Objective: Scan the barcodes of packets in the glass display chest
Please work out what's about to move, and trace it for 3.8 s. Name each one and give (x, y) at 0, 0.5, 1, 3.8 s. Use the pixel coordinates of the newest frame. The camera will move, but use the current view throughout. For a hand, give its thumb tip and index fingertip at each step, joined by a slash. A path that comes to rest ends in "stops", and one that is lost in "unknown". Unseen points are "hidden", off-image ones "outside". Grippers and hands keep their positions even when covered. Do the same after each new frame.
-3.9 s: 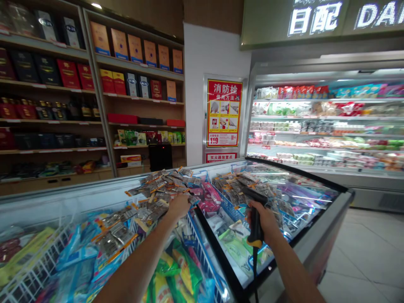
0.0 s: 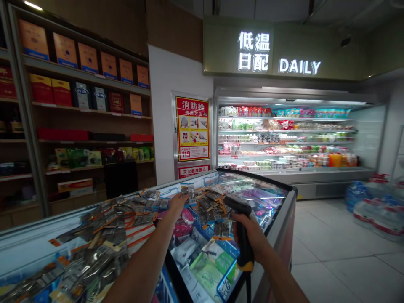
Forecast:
black and yellow barcode scanner: (242, 231) (271, 229) (250, 237) (239, 240)
right hand: (233, 214)/(235, 228) (263, 211)/(264, 219) (241, 219)/(244, 231) (230, 221)/(231, 236)

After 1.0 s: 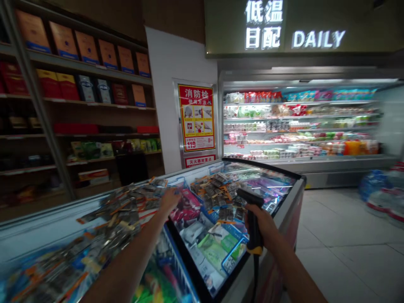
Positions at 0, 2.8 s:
black and yellow barcode scanner: (252, 221) (241, 223)
left hand: (179, 195)/(180, 191) (193, 214)/(199, 208)
right hand: (245, 204)/(247, 216) (233, 206)/(234, 220)

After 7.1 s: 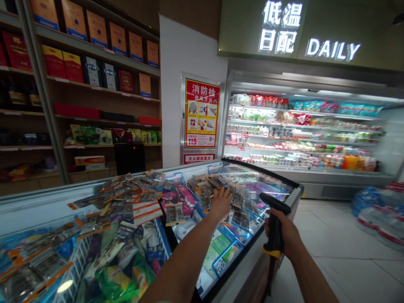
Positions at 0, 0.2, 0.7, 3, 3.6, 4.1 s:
black and yellow barcode scanner: (275, 226) (274, 223) (241, 226) (249, 225) (258, 222) (244, 224)
clear snack packet with orange ends: (175, 214) (175, 214) (176, 214) (197, 195) (210, 200) hidden
left hand: (229, 203)/(234, 195) (235, 212)/(241, 204) (181, 207)/(174, 202) (196, 192)/(195, 190) (227, 219)/(223, 202) (191, 199)/(189, 191)
right hand: (268, 208)/(268, 213) (268, 206)/(267, 211) (235, 209)/(235, 214) (242, 208)/(242, 215) (251, 206)/(250, 210) (237, 207)/(237, 212)

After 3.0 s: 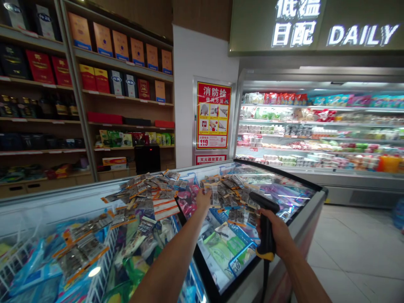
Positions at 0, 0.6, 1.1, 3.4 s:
black and yellow barcode scanner: (266, 226) (275, 223) (260, 224) (231, 230)
clear snack packet with orange ends: (211, 194) (224, 199) hidden hidden
left hand: (210, 191)/(209, 189) (241, 218)/(237, 202) (206, 198)/(203, 189) (185, 202)/(183, 197)
right hand: (258, 208)/(258, 215) (268, 206)/(267, 211) (253, 207)/(253, 212) (223, 211)/(222, 218)

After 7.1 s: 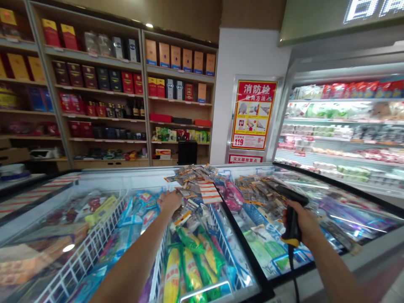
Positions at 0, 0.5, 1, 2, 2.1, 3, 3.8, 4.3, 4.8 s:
black and yellow barcode scanner: (292, 215) (291, 217) (294, 221) (256, 217) (258, 219) (255, 218) (257, 220) stops
bunch of orange-edged snack packets: (177, 208) (194, 215) hidden hidden hidden hidden hidden hidden hidden
clear snack packet with orange ends: hidden hidden (229, 206) (220, 179) stops
left hand: (179, 195)/(178, 195) (193, 203)/(192, 201) (227, 205)/(222, 200) unknown
right hand: (283, 201)/(285, 206) (283, 202)/(284, 206) (285, 204)/(287, 210) (248, 202)/(247, 212) (249, 203)/(248, 211) (247, 203)/(248, 216) (248, 202)/(245, 208) (250, 204)/(249, 211) (249, 204)/(250, 214)

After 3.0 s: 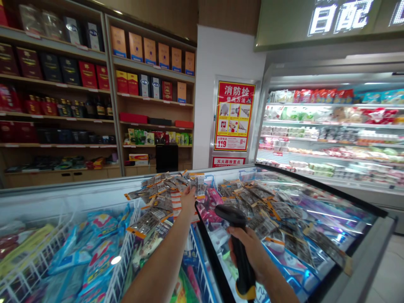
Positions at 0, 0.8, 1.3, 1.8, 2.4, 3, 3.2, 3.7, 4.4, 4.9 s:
black and yellow barcode scanner: (239, 248) (242, 251) (242, 250) (244, 252) (242, 251) (242, 250) (241, 250) (240, 249) (237, 247) (252, 233)
right hand: (229, 226)/(230, 245) (229, 225)/(227, 231) (232, 226)/(232, 236) (231, 226)/(233, 240) (230, 229)/(233, 244) (231, 228)/(234, 243) (230, 229)/(233, 245) (229, 229)/(231, 241) (226, 227)/(227, 243) (237, 209)/(241, 223)

